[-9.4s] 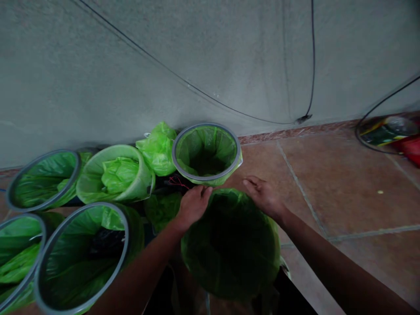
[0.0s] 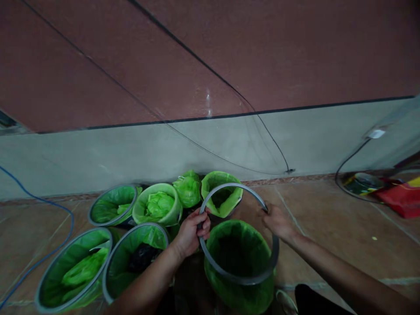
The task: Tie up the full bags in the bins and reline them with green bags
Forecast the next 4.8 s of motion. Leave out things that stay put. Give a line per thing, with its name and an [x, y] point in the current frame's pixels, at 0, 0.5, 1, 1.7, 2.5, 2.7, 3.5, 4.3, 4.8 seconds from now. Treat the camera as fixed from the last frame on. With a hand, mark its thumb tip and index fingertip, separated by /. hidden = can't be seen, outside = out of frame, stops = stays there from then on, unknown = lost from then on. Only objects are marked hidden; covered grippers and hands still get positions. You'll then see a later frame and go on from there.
gray plastic bin ring: [238, 234] [243, 270] [244, 260] stops
left hand: [207, 214]/[209, 213] [213, 254]/[207, 261] [207, 188]/[203, 193] [200, 191]/[200, 193] [207, 174]/[207, 180] [207, 174]/[207, 179] [203, 185]/[201, 185] [210, 208]/[208, 206] [197, 192]/[194, 189]
right hand: [255, 209]/[257, 207] [259, 238]/[262, 240] [238, 194]/[240, 199] [246, 200]/[245, 202] [228, 173]/[227, 177] [227, 174]/[226, 174] [242, 184]/[239, 189] [237, 210]/[236, 208] [249, 182]/[245, 183]

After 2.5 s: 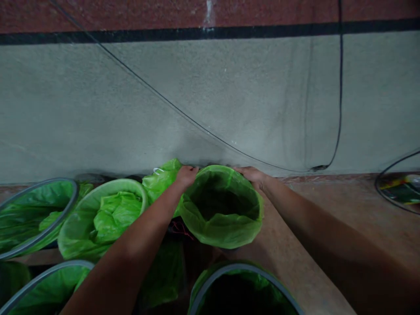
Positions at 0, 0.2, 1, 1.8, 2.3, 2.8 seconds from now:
left hand: [198, 170]/[197, 178] [198, 170]/[197, 177] [188, 190]/[186, 188] [199, 235]/[195, 227] [175, 206]/[173, 196] [174, 199]/[179, 193]
right hand: [233, 170]/[231, 176] [232, 171]/[230, 171] [256, 191]/[249, 198] [246, 238]/[244, 232] [272, 191]/[261, 189] [258, 190]/[248, 191]

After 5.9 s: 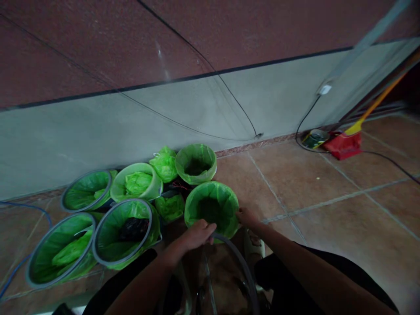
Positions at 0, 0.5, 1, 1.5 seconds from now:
gray plastic bin ring: [220, 284] [226, 252] [215, 209] [213, 210]
left hand: [216, 223]/[211, 244] [197, 196]/[202, 210] unknown
right hand: [236, 213]/[233, 216] [238, 196]/[236, 200] [236, 195]/[234, 191] [234, 198]/[233, 195]

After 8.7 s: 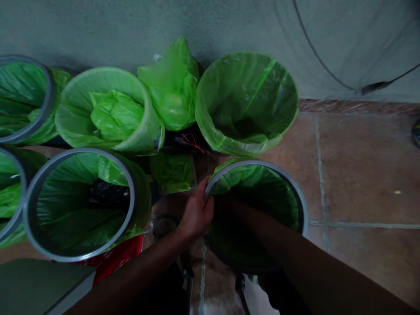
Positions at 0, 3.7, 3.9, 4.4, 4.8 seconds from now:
left hand: [213, 197]/[213, 177] [214, 194]/[223, 173] [214, 193]/[223, 173] [216, 194]/[223, 173] [215, 192]/[218, 171]

